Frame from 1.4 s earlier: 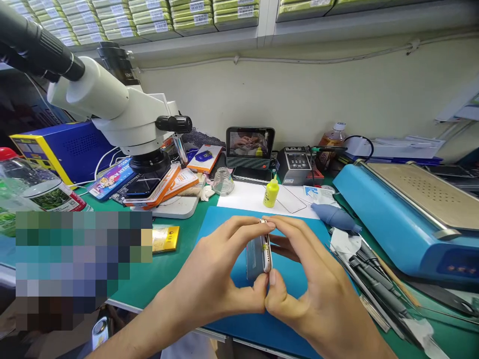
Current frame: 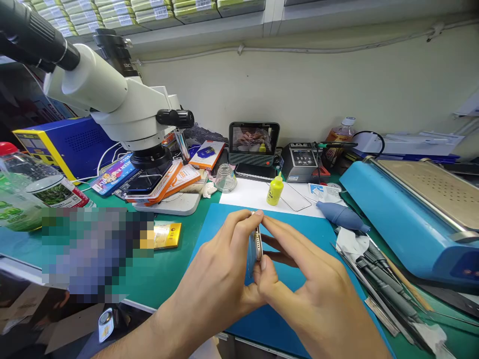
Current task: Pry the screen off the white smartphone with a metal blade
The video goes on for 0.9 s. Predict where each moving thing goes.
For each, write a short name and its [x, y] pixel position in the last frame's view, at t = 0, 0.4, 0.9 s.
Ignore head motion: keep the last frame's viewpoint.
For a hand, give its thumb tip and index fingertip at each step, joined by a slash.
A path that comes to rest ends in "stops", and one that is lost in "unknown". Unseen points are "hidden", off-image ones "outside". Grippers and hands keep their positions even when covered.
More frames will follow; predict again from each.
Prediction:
white smartphone: [254, 251] [256, 250] [236, 243]
left hand: [256, 256]/[267, 215] [260, 258]/[267, 216] [231, 246]/[221, 207]
right hand: [269, 250]/[250, 217] [276, 251]/[255, 217] [281, 237]/[267, 219]

